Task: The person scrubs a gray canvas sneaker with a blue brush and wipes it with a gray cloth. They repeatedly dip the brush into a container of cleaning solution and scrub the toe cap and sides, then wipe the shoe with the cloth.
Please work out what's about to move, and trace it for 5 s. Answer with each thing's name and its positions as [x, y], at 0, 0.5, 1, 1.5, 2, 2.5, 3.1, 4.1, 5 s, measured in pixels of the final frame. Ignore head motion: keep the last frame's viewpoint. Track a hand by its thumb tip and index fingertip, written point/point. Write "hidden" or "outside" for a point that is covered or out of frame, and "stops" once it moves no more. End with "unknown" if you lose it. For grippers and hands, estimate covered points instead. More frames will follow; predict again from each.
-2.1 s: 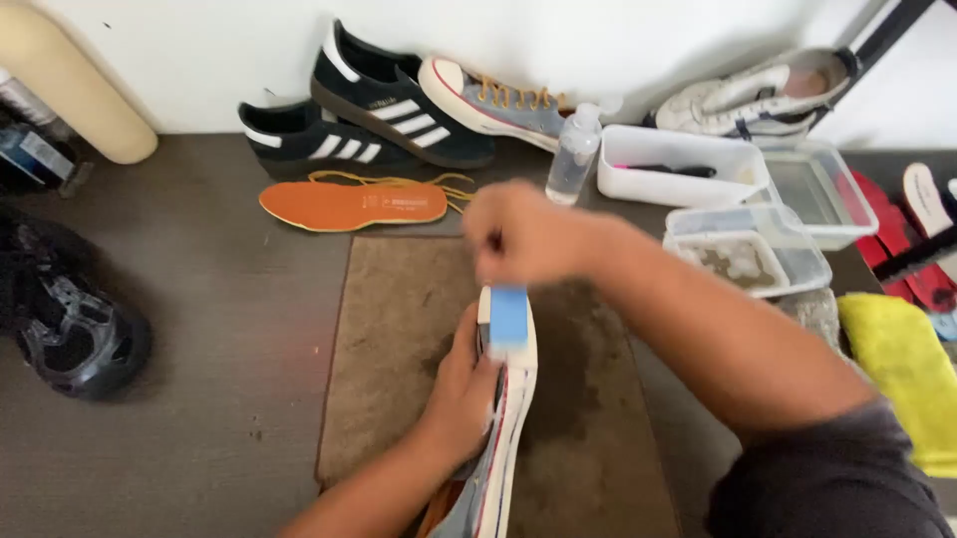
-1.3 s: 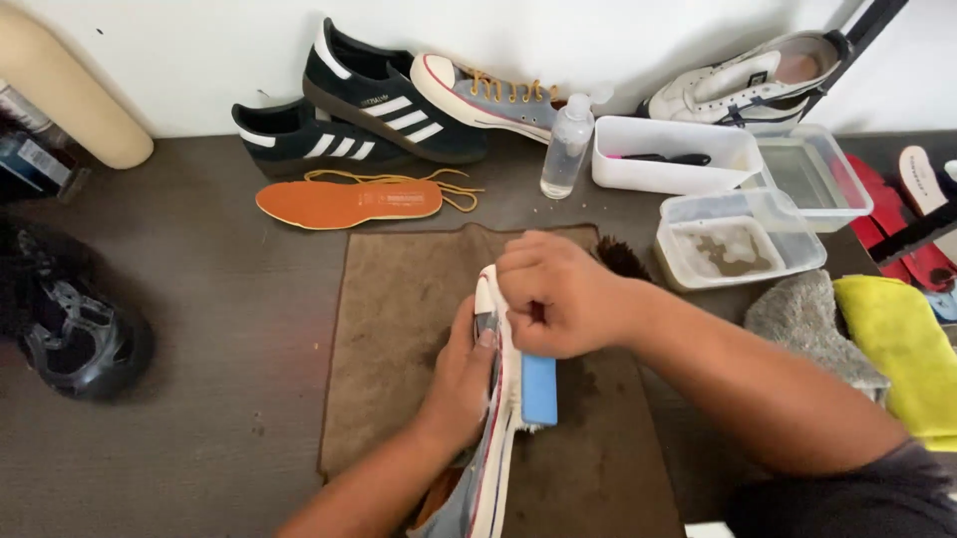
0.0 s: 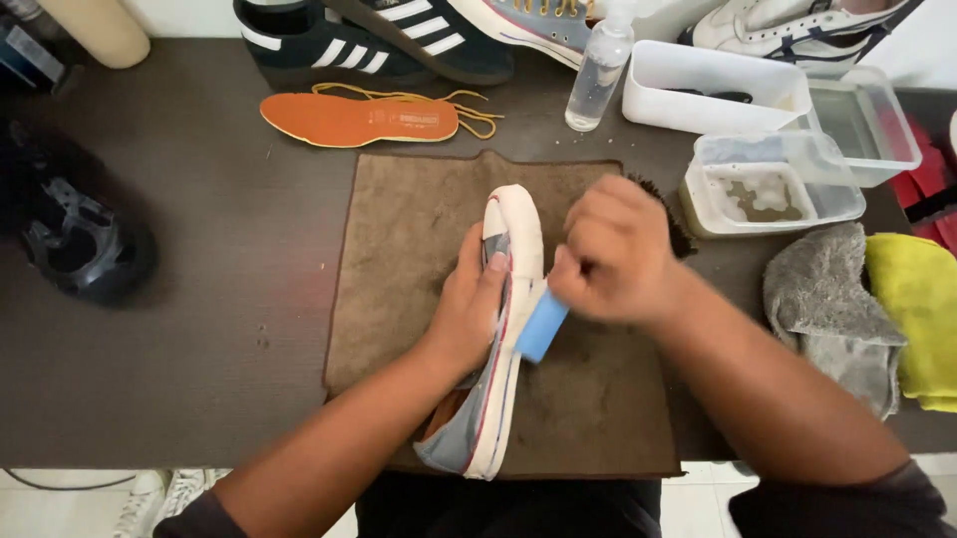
unlaced gray canvas sneaker: [495, 336] [495, 339] [496, 339] [499, 343] [479, 346] [439, 231] [435, 260] [480, 352] [504, 347]
blue and red scrub brush: [553, 303] [520, 382] [542, 373] [640, 230] [599, 258] [573, 259] stops
gray cloth: [831, 311] [831, 311] [831, 311] [831, 311] [831, 311] [802, 317] [760, 317] [479, 198] [547, 206]
left hand: [504, 250]/[495, 219] [509, 253]/[496, 222] [501, 255]/[494, 226] [501, 248]/[491, 222] [484, 248]/[475, 222] [439, 223]/[484, 261] [415, 229]/[459, 261] [483, 240]/[484, 214] [502, 256]/[515, 261]
right hand: [561, 242]/[589, 267] [510, 327]/[539, 339] [540, 322]/[562, 338] [651, 248]/[657, 228] [590, 294]/[598, 290] [823, 286]/[857, 278] [769, 319]/[803, 311] [470, 194]/[450, 161] [539, 265]/[536, 212]

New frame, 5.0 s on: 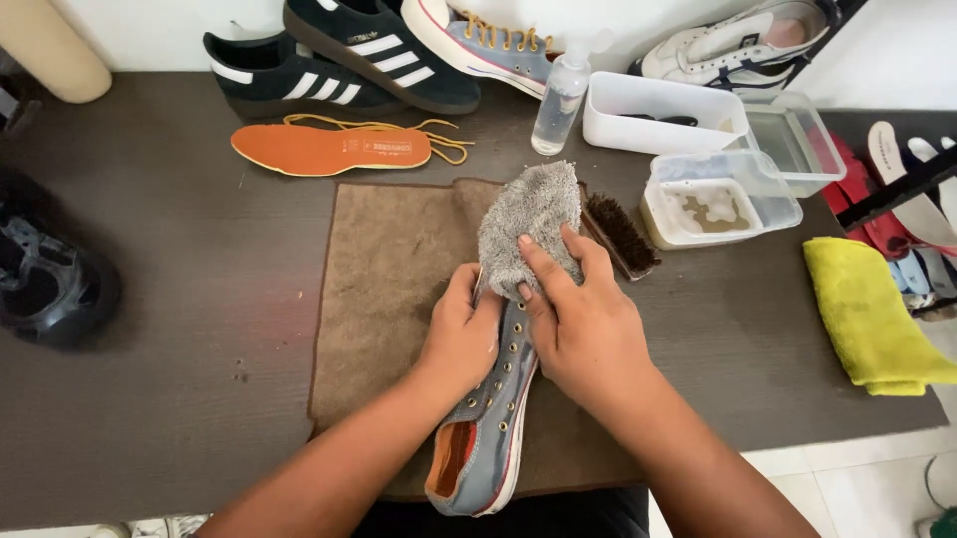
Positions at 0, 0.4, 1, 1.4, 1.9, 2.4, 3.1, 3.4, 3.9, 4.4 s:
unlaced gray canvas sneaker: [498, 374] [487, 373] [477, 365] [471, 360] [472, 340] [480, 349] [476, 348] [480, 348] [474, 336] [475, 347]
gray cloth: [529, 232] [531, 292] [588, 255] [492, 295] [485, 433] [572, 398] [489, 499] [578, 449] [487, 436] [571, 436]
left hand: [491, 283]/[502, 287] [476, 269]/[483, 278] [462, 269]/[479, 285] [453, 272]/[471, 265] [442, 264]/[466, 267] [449, 267]/[471, 281] [445, 268]/[469, 274] [445, 268]/[470, 272] [442, 266]/[462, 264] [445, 266]/[470, 266]
right hand: [528, 291]/[522, 240] [539, 364]/[521, 312] [618, 241]/[638, 209] [493, 309]/[502, 247] [493, 485]/[475, 423] [590, 392]/[605, 318] outside/[450, 533] [626, 432]/[608, 418] [495, 459]/[468, 410] [608, 414]/[616, 431]

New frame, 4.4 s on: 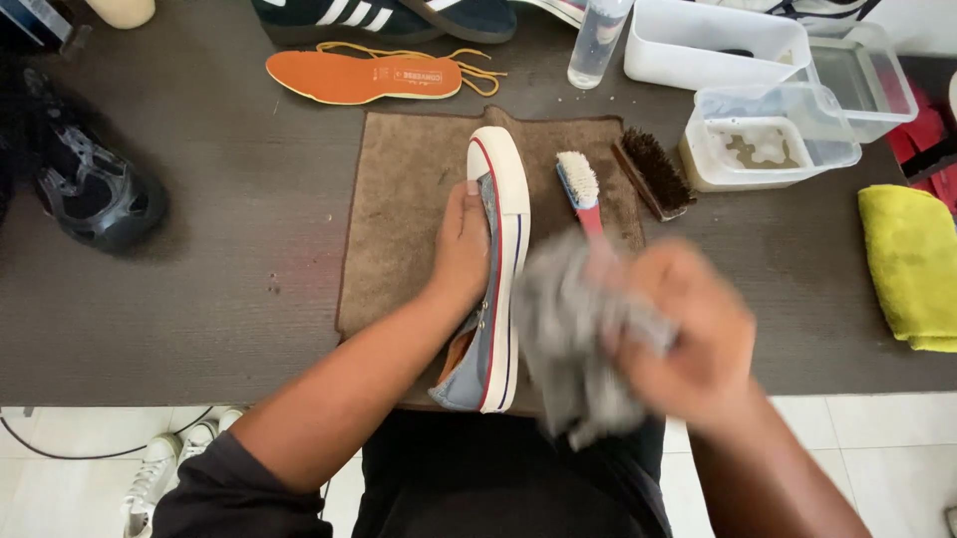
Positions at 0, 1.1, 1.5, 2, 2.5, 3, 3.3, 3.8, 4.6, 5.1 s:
unlaced gray canvas sneaker: [495, 273] [482, 277] [486, 281] [485, 269] [486, 243] [585, 161] [562, 187] [525, 224] [522, 227] [515, 230]
blue and red scrub brush: [588, 209] [588, 209] [588, 209] [588, 209] [588, 209] [588, 209] [588, 209] [584, 205] [591, 208] [614, 251]
gray cloth: [580, 332] [898, 294] [904, 272] [904, 260] stops
left hand: [469, 188]/[494, 194] [458, 193]/[473, 184] [464, 191]/[483, 181] [456, 175]/[481, 176] [426, 172]/[463, 190] [484, 165]/[426, 114] [580, 269]/[541, 114] [527, 282]/[550, 182] [582, 278]/[551, 222] [592, 274]/[564, 239]
right hand: [621, 319]/[627, 337] outside [913, 245]/[939, 221] [803, 223]/[838, 200] [528, 333]/[539, 263] [645, 204]/[688, 136] [638, 189]/[647, 164] [617, 214]/[611, 195] [628, 221]/[631, 209] [676, 193]/[683, 222]

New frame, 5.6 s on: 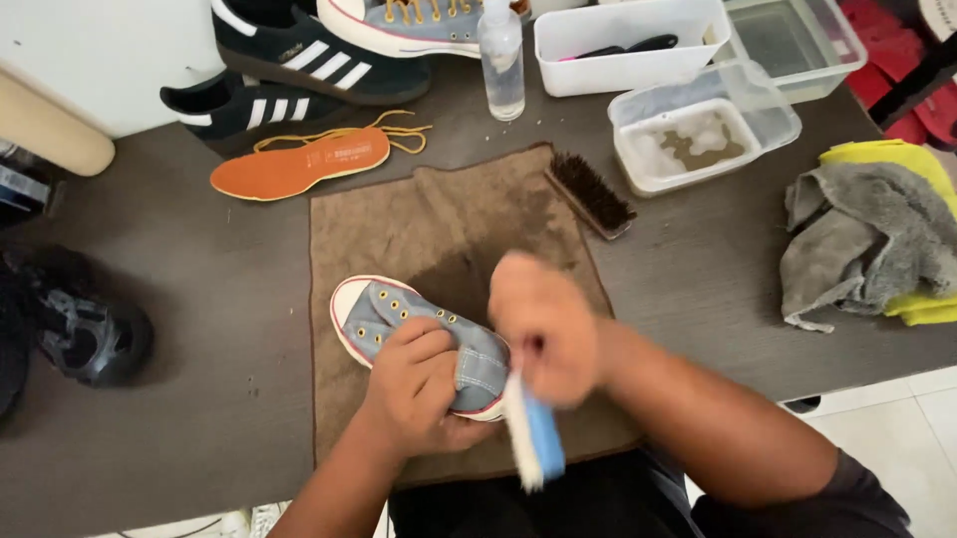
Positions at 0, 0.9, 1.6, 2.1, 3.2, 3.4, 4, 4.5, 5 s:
blue and red scrub brush: [531, 396] [532, 375] [520, 337] [531, 387] [555, 307] [530, 349] [520, 383] [558, 309] [536, 343]
left hand: [499, 401]/[460, 387] [495, 421]/[457, 392] [499, 424]/[463, 397] [497, 401]/[464, 372] [513, 360]/[481, 303] [498, 356]/[482, 309] [499, 359]/[483, 312] [510, 366]/[480, 320] [499, 407]/[466, 366]
right hand: [514, 348]/[518, 347] [519, 319]/[529, 331] [490, 300]/[513, 308] [509, 357]/[524, 349] [563, 263]/[585, 282] [532, 302]/[561, 327] [514, 341]/[536, 356] [561, 267]/[577, 279] [511, 290]/[531, 306]

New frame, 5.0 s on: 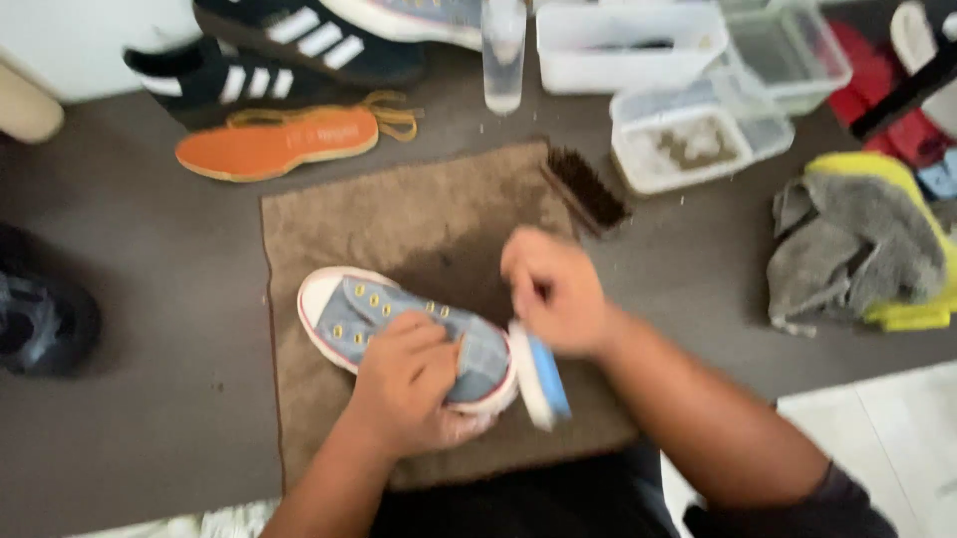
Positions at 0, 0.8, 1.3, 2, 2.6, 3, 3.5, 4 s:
unlaced gray canvas sneaker: [408, 338] [400, 338] [397, 347] [395, 346] [394, 345] [396, 345] [386, 340] [393, 331]
blue and red scrub brush: [534, 341] [534, 343] [531, 351] [515, 331] [522, 373] [527, 313] [519, 375] [545, 312]
left hand: [501, 406]/[464, 362] [499, 392]/[469, 343] [496, 395]/[467, 345] [489, 410]/[450, 367] [484, 391]/[445, 377] [482, 399]/[451, 371] [489, 398]/[462, 343] [488, 374]/[468, 316]
right hand: [517, 282]/[533, 301] [516, 289]/[538, 304] [506, 293]/[535, 313] [496, 290]/[510, 297] [495, 323]/[512, 326] [518, 270]/[534, 284] [492, 336]/[519, 337] [544, 263]/[575, 283]

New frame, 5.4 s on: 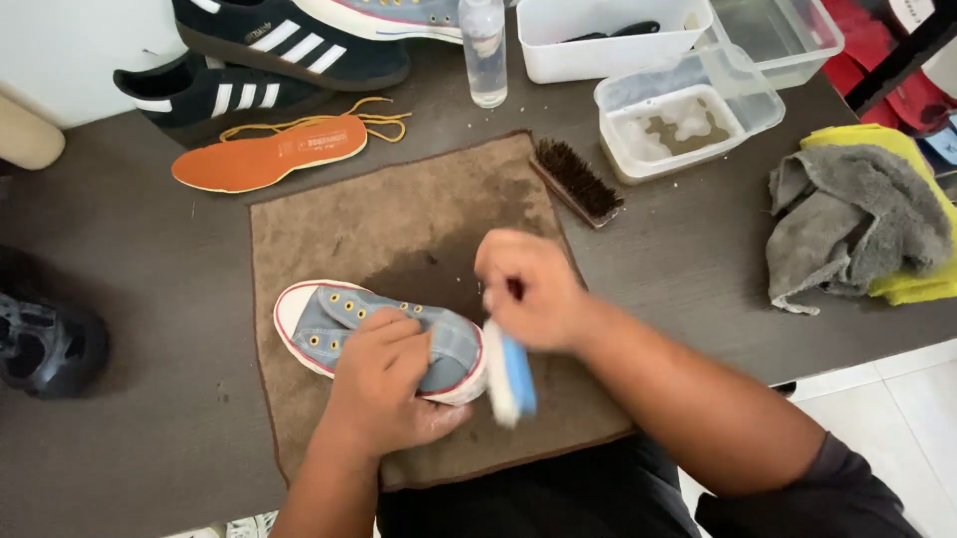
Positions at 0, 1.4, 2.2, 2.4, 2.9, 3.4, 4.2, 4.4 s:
blue and red scrub brush: [508, 339] [497, 362] [503, 312] [500, 347] [508, 337] [500, 354] [556, 266] [568, 263]
left hand: [462, 377]/[436, 364] [457, 389]/[414, 384] [470, 391]/[435, 346] [464, 386]/[440, 327] [475, 372]/[455, 313] [473, 374]/[452, 320] [477, 381]/[455, 327] [476, 384]/[459, 329]
right hand: [492, 289]/[510, 298] [470, 315]/[488, 322] [491, 262]/[516, 277] [488, 297]/[519, 313] [513, 280]/[541, 311] [496, 299]/[523, 318] [555, 208]/[563, 240] [572, 229]/[559, 259]

